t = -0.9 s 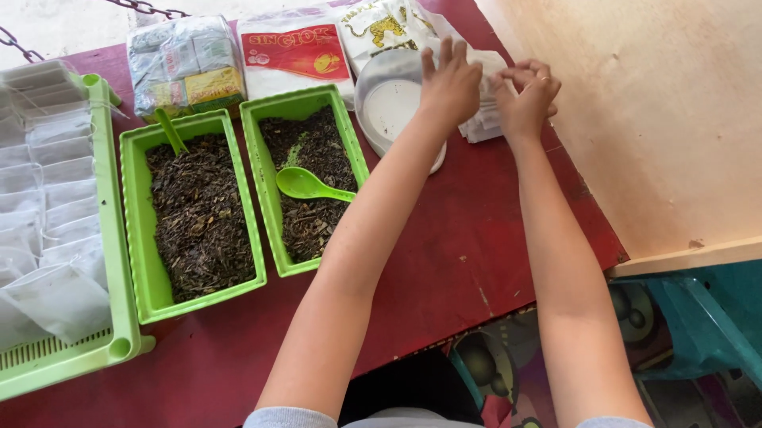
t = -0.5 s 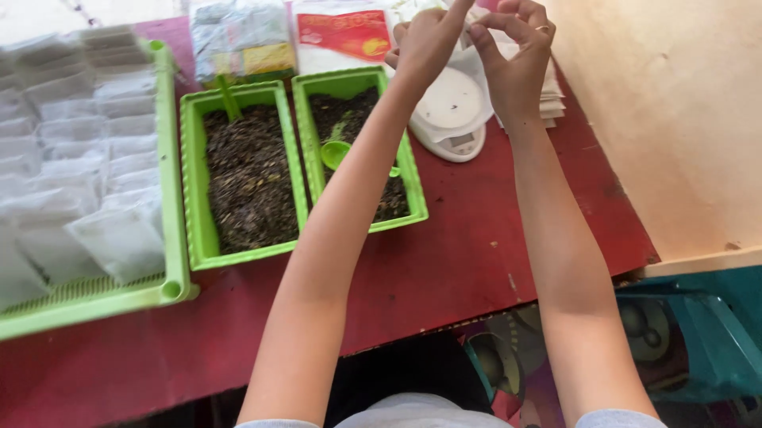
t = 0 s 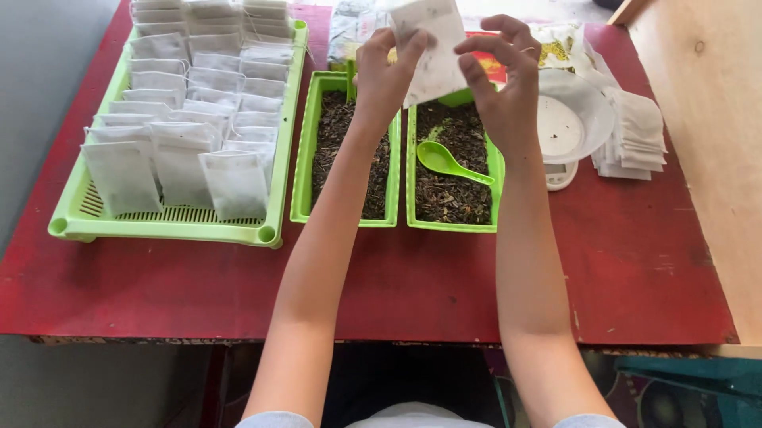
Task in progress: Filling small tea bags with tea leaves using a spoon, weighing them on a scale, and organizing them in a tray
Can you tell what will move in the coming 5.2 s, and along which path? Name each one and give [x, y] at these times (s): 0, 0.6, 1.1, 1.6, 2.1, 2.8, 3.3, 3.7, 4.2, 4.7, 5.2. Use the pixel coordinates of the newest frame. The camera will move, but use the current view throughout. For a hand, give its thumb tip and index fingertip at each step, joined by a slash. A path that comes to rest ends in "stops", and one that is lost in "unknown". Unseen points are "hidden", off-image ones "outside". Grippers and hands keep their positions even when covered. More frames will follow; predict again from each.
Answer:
white drawstring tea bag: [431, 50] [455, 87] [435, 92] [447, 110] [434, 107] [438, 95] [437, 109] [437, 117] [436, 110] [458, 89] [428, 96]
left hand: [429, 36]/[431, 49] [436, 92]/[424, 77] [413, 79]/[412, 73] [425, 97]/[410, 86] [429, 87]/[424, 86] [426, 84]/[414, 69] [432, 83]/[431, 86] [424, 79]/[423, 86] [467, 119]/[441, 51] [439, 169]/[418, 91] [393, 123]/[404, 94]
right hand: [458, 57]/[456, 51] [477, 57]/[483, 59] [464, 74]/[469, 61] [447, 89]/[461, 85] [469, 55]/[450, 69] [459, 76]/[471, 70] [449, 83]/[451, 73] [450, 86]/[465, 86] [465, 77]/[474, 75] [491, 58]/[497, 53] [466, 82]/[469, 61]

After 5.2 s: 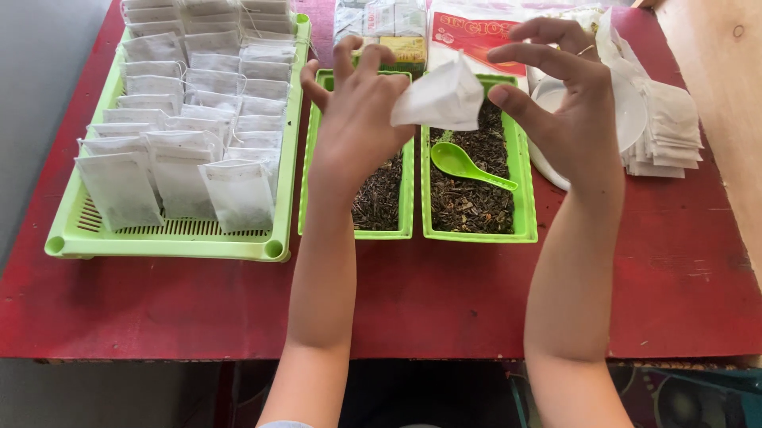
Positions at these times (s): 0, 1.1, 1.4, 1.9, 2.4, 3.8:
white drawstring tea bag: [441, 99] [436, 98] [438, 105] [438, 110] [439, 114] [458, 115]
green plastic spoon: [469, 169] [473, 134] [495, 95] [484, 161] [490, 146] [533, 83]
left hand: [402, 129]/[413, 97] [397, 130]/[398, 107] [398, 136]/[400, 116] [397, 138]/[401, 119] [397, 139]/[402, 122] [445, 156]/[421, 136]
right hand: [488, 87]/[490, 62] [492, 117]/[499, 113] [510, 102]/[516, 96] [504, 151]/[502, 154] [511, 120]/[513, 128] [593, 49]/[580, 68]

